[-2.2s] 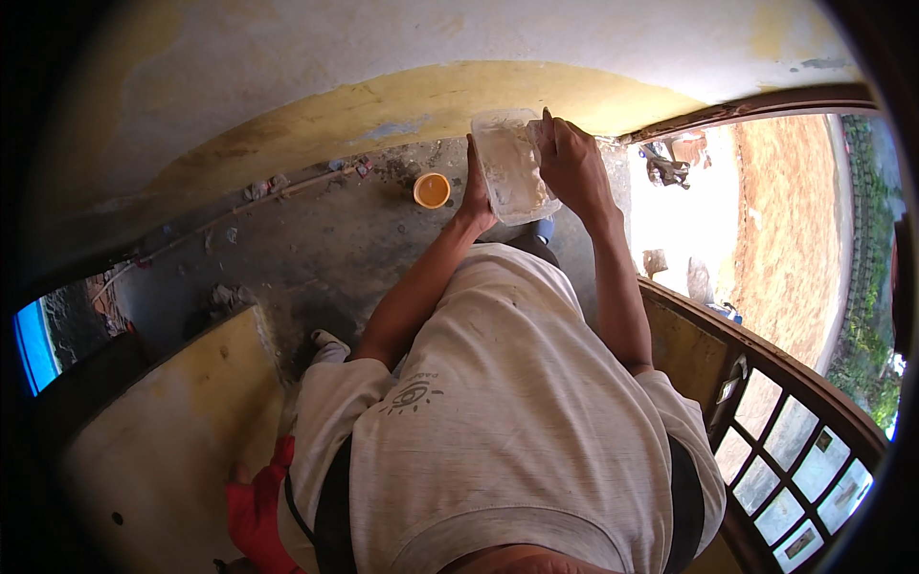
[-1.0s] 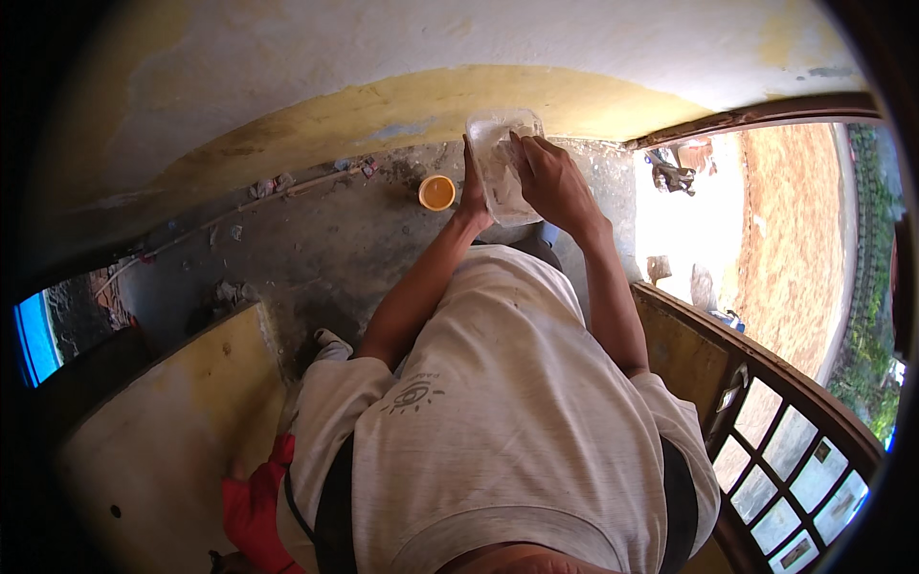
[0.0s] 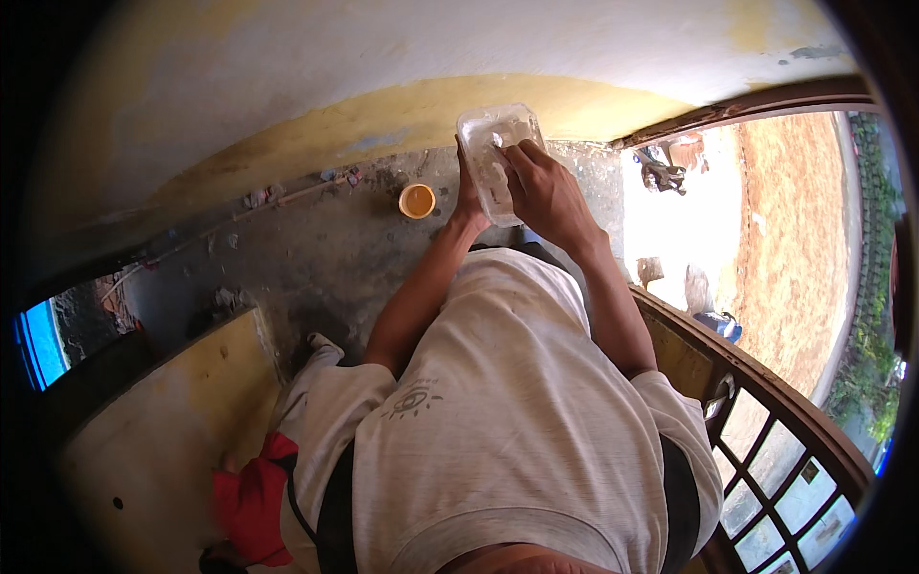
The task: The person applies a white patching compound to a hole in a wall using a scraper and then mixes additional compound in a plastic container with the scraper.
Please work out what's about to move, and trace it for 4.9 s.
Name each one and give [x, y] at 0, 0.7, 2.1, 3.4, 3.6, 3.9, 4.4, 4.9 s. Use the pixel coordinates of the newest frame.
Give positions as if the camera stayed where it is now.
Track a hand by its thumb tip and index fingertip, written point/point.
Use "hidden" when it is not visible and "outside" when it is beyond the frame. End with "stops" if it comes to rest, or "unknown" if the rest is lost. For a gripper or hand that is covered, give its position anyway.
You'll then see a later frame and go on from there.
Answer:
clear plastic container: [501, 162] [559, 154] [584, 156] [584, 160] stops
flat red scraper: [507, 164] [576, 143] [634, 139] [620, 146] [633, 139] [624, 149] [618, 157] [621, 163]
left hand: [457, 138]/[511, 133] [528, 125]/[565, 122] [551, 135]/[586, 124] [557, 139]/[590, 133] [556, 140]/[589, 133] [557, 139]/[585, 129] [557, 146]/[586, 134] [555, 145]/[588, 136]
right hand: [517, 166]/[512, 153] [583, 147]/[583, 136] [636, 137]/[631, 125] [626, 146]/[628, 139] [633, 147]/[631, 133] [629, 160]/[625, 145] [629, 165]/[626, 152] [628, 163]/[627, 158]

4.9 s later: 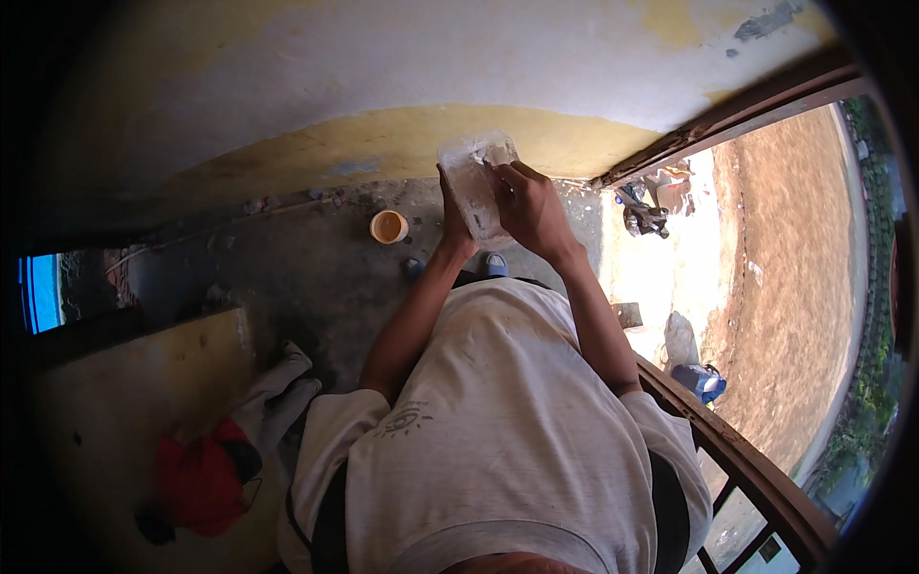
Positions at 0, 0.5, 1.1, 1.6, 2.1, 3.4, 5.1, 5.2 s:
flat red scraper: [494, 179] [501, 166] [483, 180] [479, 187] [482, 192] [503, 195] [518, 196] [520, 196]
right hand: [501, 179]/[502, 173] [504, 181]/[496, 164] [482, 196]/[467, 172] [488, 194]/[474, 173] [486, 198]/[480, 180] [523, 202]/[516, 184] [532, 180]/[541, 175] [534, 180]/[544, 174]

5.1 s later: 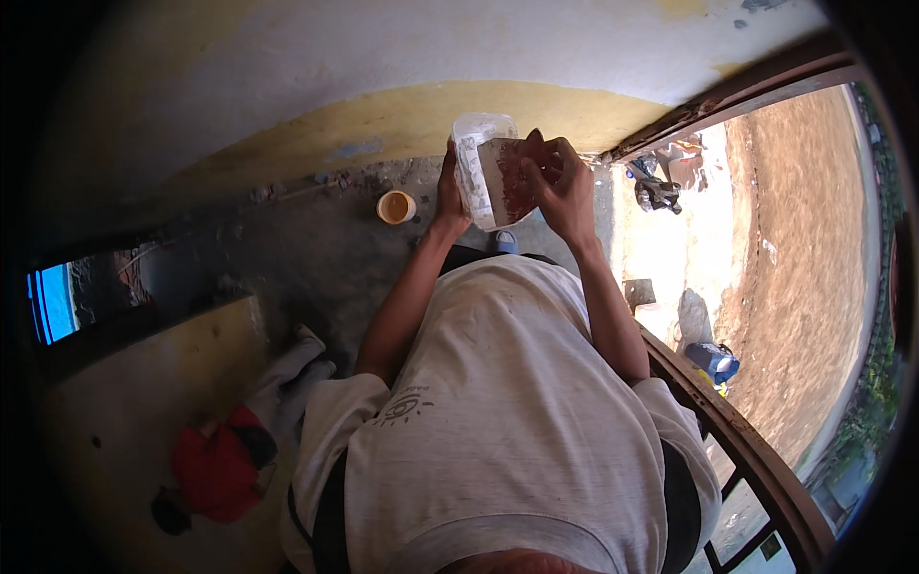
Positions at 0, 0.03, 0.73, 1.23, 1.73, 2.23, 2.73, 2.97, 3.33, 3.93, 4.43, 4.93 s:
clear plastic container: [485, 171] [485, 171] [473, 171] [474, 159] [445, 166] [401, 168] [393, 181] [389, 195] [380, 200] [368, 199] [367, 193] [360, 189]
flat red scraper: [514, 177] [516, 177] [504, 166] [493, 155] [446, 142] [403, 173] [373, 177] [355, 182] [349, 199] [347, 200] [333, 180] [330, 178]
left hand: [446, 143]/[486, 135] [444, 142]/[485, 134] [429, 147]/[473, 133] [424, 148]/[468, 130] [397, 152]/[446, 131] [353, 155]/[395, 132] [353, 160]/[399, 145] [361, 175]/[402, 166] [352, 175]/[394, 169] [338, 176]/[381, 167] [332, 173]/[378, 163] [328, 166]/[370, 155]
right hand: [528, 160]/[538, 153] [530, 159]/[541, 152] [514, 156]/[522, 148] [499, 156]/[504, 153] [447, 146]/[460, 147] [401, 153]/[412, 151] [377, 162]/[384, 161] [356, 168]/[361, 163] [346, 191]/[353, 184] [344, 185]/[352, 181] [339, 185]/[340, 183] [335, 183]/[327, 171]

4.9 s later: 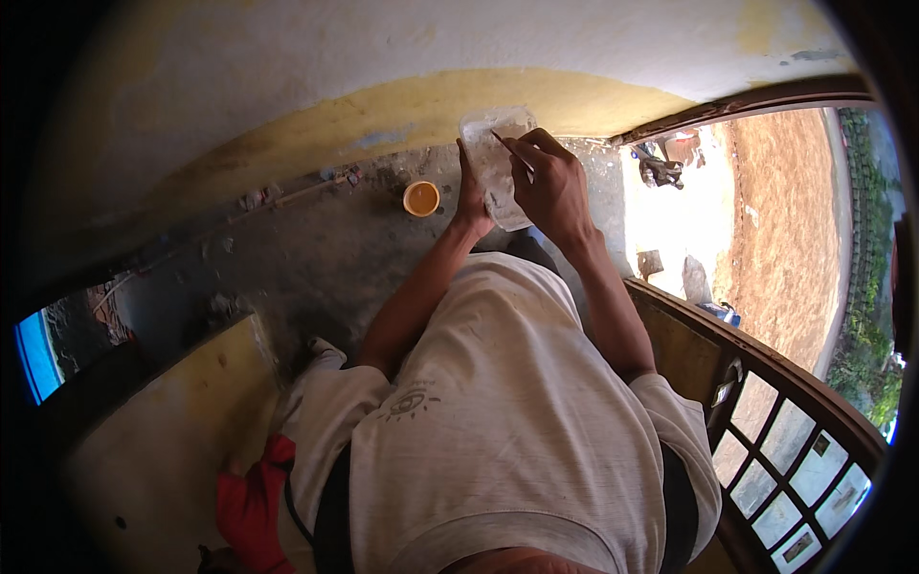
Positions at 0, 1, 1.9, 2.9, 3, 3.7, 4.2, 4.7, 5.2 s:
flat red scraper: [511, 151] [501, 177] [517, 151] [518, 159] [506, 167] [509, 154] [507, 160] [494, 167] [516, 153]
left hand: [461, 139]/[508, 132] [459, 147]/[509, 145] [457, 148]/[500, 141] [452, 148]/[505, 140] [452, 150]/[502, 145] stops
right hand: [519, 157]/[507, 142] [511, 170]/[508, 156] [516, 148]/[512, 137] [510, 156]/[507, 141] [509, 160]/[508, 157] [517, 168]/[511, 160] [509, 165]/[501, 152] [493, 164]/[495, 165] [519, 159]/[514, 154]

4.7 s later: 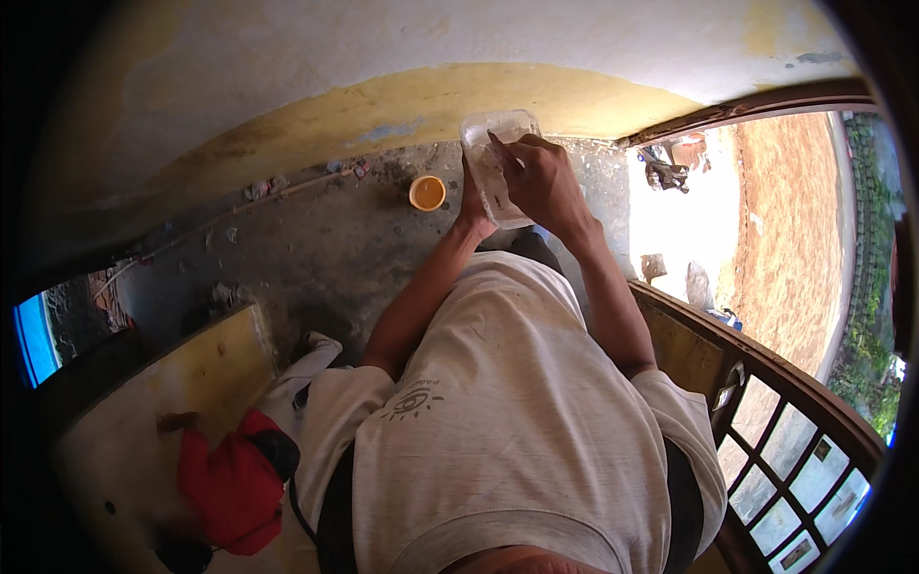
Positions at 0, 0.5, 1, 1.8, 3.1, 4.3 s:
clear plastic container: [504, 168] [500, 167] [509, 168] [497, 158] [518, 192] [503, 162]
flat red scraper: [504, 154] [527, 141] [517, 155] [501, 161] [562, 160] [542, 159]
left hand: [467, 144]/[514, 138] [461, 143]/[510, 138] [468, 143]/[519, 138] [451, 139]/[504, 130] [503, 145]/[529, 148] [463, 130]/[500, 126]
right hand: [504, 150]/[505, 151] [529, 146]/[524, 141] [530, 165]/[531, 169] [509, 167]/[498, 150] [580, 152]/[572, 136] [561, 150]/[567, 144]

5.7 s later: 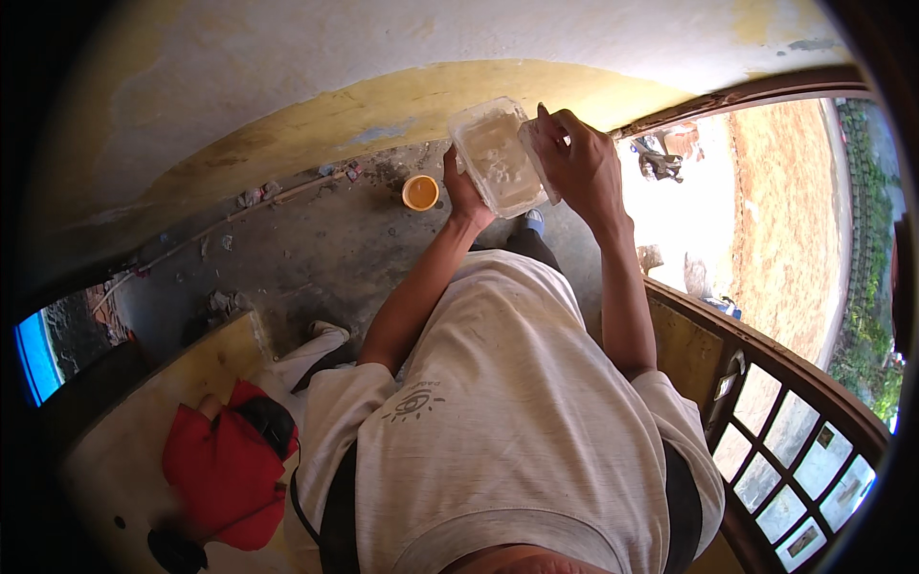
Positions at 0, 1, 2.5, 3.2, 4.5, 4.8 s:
flat red scraper: [540, 151] [518, 134] [522, 138] [524, 127] [530, 137] [530, 133]
right hand: [546, 128]/[555, 136] [517, 134]/[518, 122] [529, 139]/[533, 138] [532, 125]/[537, 129] [534, 134]/[538, 143] [534, 136]/[534, 131]

